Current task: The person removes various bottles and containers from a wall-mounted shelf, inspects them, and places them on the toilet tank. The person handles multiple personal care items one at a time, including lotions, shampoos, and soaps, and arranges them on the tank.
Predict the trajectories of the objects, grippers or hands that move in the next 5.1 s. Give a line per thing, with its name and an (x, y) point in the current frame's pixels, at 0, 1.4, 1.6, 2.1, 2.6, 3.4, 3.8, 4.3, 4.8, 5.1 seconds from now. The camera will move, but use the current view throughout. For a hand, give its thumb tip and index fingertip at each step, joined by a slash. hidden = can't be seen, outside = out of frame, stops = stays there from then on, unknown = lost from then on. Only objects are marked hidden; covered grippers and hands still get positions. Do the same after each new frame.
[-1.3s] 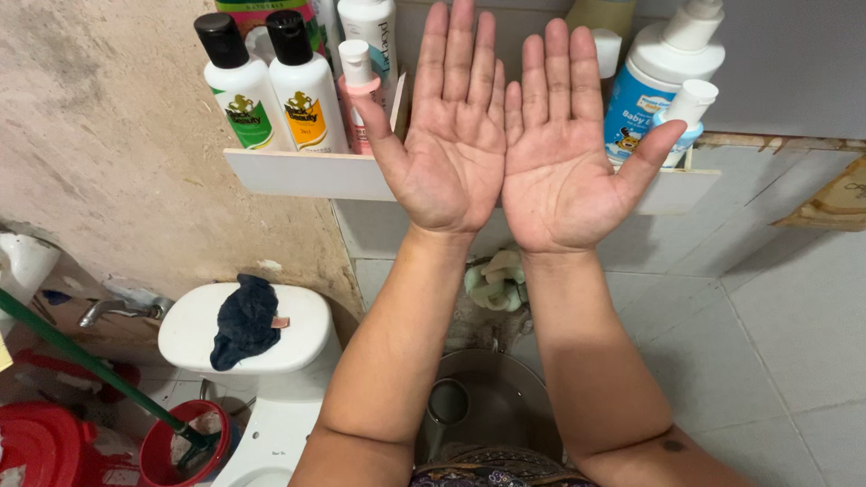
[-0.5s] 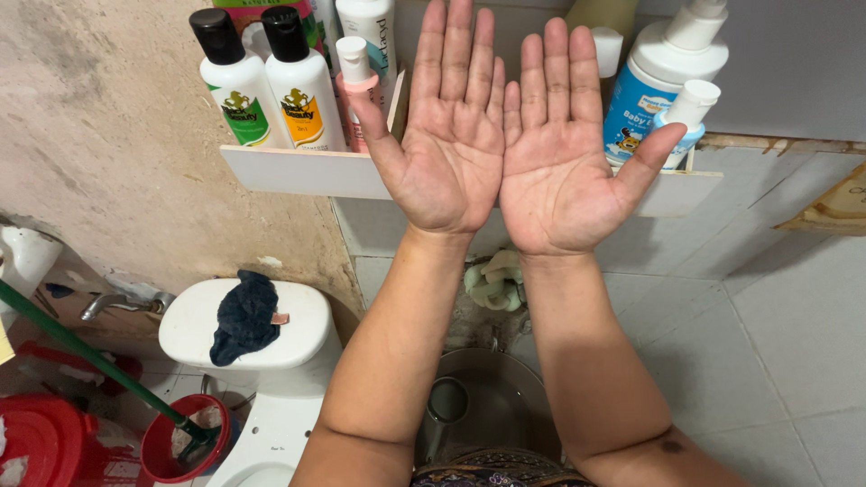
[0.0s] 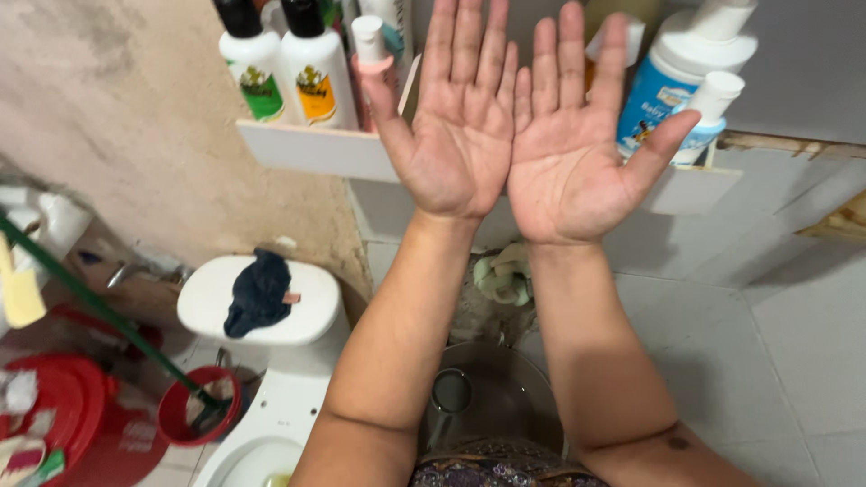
dark blue cloth: (258, 294) (287, 272) (287, 280) (336, 225) (479, 175) (652, 219) (458, 183) (579, 250) (559, 248) (506, 273)
white bottle with green label and black cap: (254, 65) (254, 65) (254, 65) (254, 65) (254, 65) (254, 65) (309, 56) (332, 158) (323, 161) (282, 165)
left hand: (359, 79)/outside (301, 282)/(261, 273) (278, 274)/(264, 265) (244, 214)/(262, 166) (325, 191)/(273, 113) (315, 173)/(275, 111) (335, 95)/(285, 56) (354, 182)/(330, 124) (314, 178)/(332, 136) (279, 186)/(288, 150)
right hand: (708, 112)/(602, 12) (287, 195)/(245, 197) (265, 213)/(255, 206) (302, 254)/(296, 218) (452, 202)/(450, 190) (630, 219)/(635, 209) (430, 221)/(417, 183) (619, 214)/(577, 191) (592, 222)/(555, 210) (573, 225)/(541, 214)

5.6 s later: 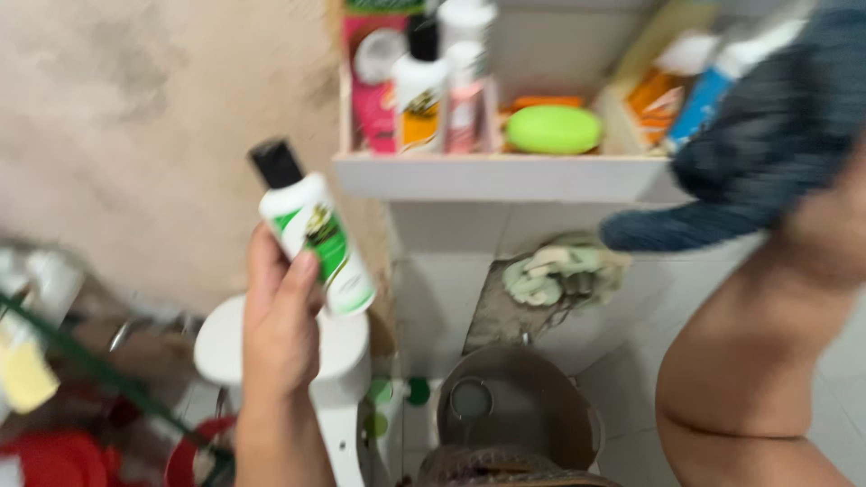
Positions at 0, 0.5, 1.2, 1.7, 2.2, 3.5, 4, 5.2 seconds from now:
dark blue cloth: (758, 149) outside outside hidden hidden hidden hidden hidden
white bottle with green label and black cap: (315, 230) (600, 227) outside outside (759, 143) (195, 265) (225, 270) (239, 272)
left hand: (309, 253)/(298, 205) (596, 283)/(577, 173) outside/(862, 192) outside (760, 192)/(733, 117) (179, 291)/(168, 252) (230, 282)/(207, 257) (226, 267)/(152, 266)
right hand: (748, 223)/(721, 207) outside outside unknown

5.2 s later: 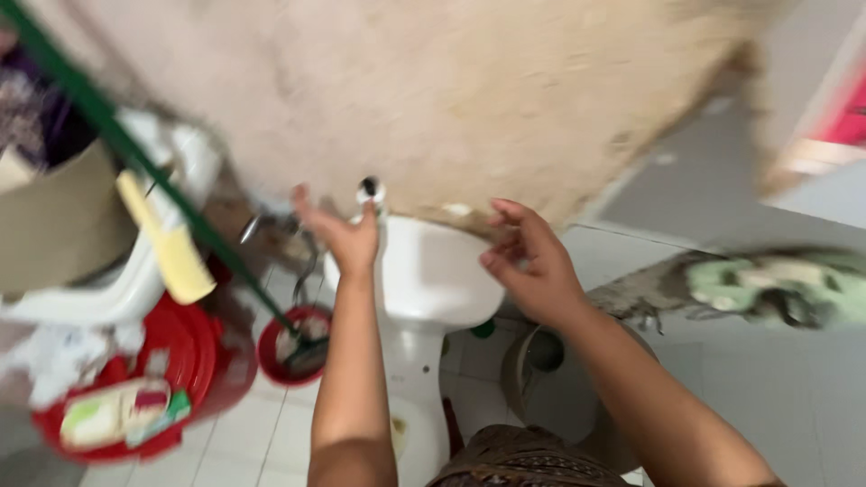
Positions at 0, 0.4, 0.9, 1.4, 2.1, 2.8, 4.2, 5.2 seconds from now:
white bottle with orange label and black cap: outside outside outside outside (829, 335) (753, 326) (774, 398) (721, 424)
left hand: (374, 202)/(304, 186) (835, 173)/(799, 45) outside outside (827, 336)/(796, 278) (693, 279)/(768, 282) (835, 448)/(753, 264) outside/(764, 326)
right hand: (489, 255)/(498, 206) outside outside (798, 461)/outside (773, 418)/outside (789, 405)/(853, 346) outside outside/(791, 334)

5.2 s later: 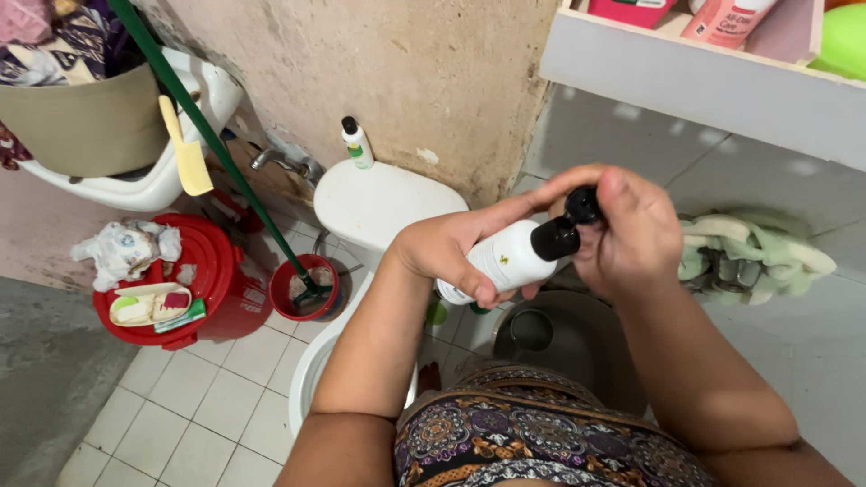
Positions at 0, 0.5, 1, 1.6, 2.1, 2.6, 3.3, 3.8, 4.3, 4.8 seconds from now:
white bottle with orange label and black cap: (507, 260) (491, 179) (438, 139) (383, 161) (386, 155) (373, 150) stops
pink Palmolive bottle with green cap: (629, 11) (629, 11) (629, 11) (629, 11) (629, 11) (629, 11) outside outside (753, 145) (787, 203)
left hand: (492, 298)/(568, 198) (509, 205)/(433, 114) (449, 212)/(405, 167) (385, 181)/(362, 159) (378, 174)/(376, 176) (413, 82)/(407, 59) outside outside (728, 53)/(838, 87) (807, 232)/(839, 184)
right hand: (610, 187)/(558, 185) (493, 172)/(504, 108) (466, 121)/(454, 75) (373, 168)/(388, 153) (373, 168)/(395, 153) (431, 136)/(439, 103) (797, 104)/(845, 57) (781, 248)/outside (826, 159)/outside outside

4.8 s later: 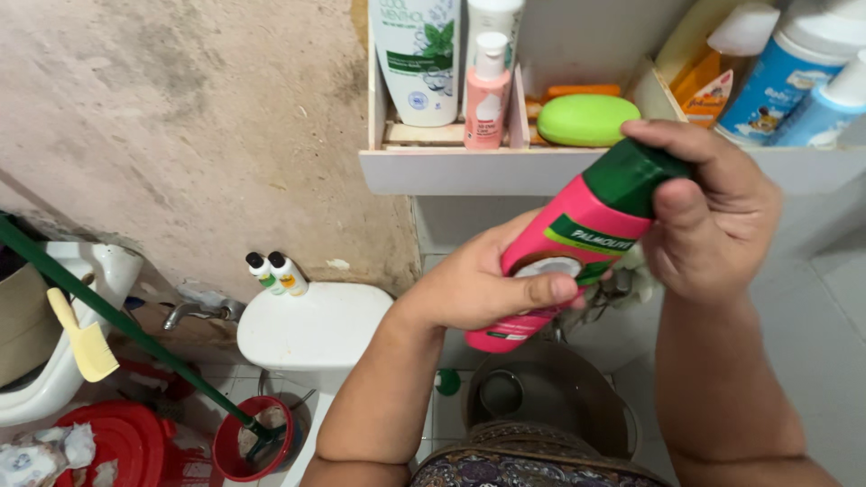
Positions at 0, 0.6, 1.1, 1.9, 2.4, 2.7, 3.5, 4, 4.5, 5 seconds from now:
pink Palmolive bottle with green cap: (568, 246) (536, 262) (579, 225) (525, 206) (515, 225) (477, 218) (433, 185) (390, 226) (361, 241) (360, 255)
left hand: (561, 277)/(586, 228) (537, 281)/(557, 243) (568, 347)/(527, 225) (558, 242)/(507, 175) (536, 234)/(491, 191) (494, 219)/(432, 164) (435, 282)/(420, 232) (437, 312)/(356, 235) (378, 283)/(311, 223) (383, 279)/(344, 253)
right hand: (661, 197)/(638, 147) (601, 276)/(587, 175) (638, 146)/(631, 111) (557, 233)/(543, 204) (521, 298)/(538, 228) (513, 289)/(534, 194) (444, 270)/(449, 211) (407, 236)/(387, 162) (404, 186)/(392, 182) (403, 202)/(377, 191)

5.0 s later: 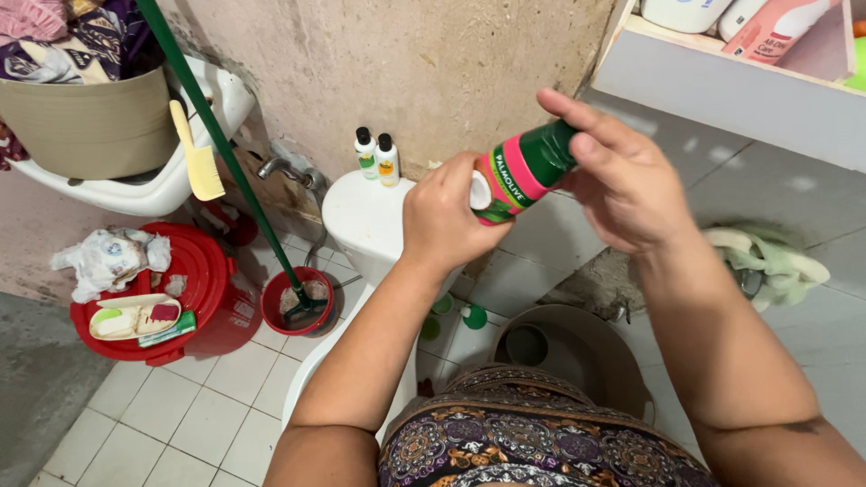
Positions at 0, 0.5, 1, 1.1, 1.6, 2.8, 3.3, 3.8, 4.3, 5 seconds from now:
pink Palmolive bottle with green cap: (517, 173) (433, 161) (410, 150) (397, 146) (394, 143) (415, 157) stops
white Head & Shoulders bottle with blue cap: (683, 12) hidden hidden hidden hidden outside outside outside outside outside
left hand: (510, 210)/(485, 167) (467, 202)/(438, 162) (412, 190)/(399, 167) (411, 198)/(402, 178) (421, 199)/(416, 188) outside outside outside outside outside
right hand: (593, 130)/(557, 110) (494, 180)/(470, 156) (434, 185)/(439, 167) (424, 182)/(429, 161) (426, 189)/(439, 171) outside outside outside outside outside

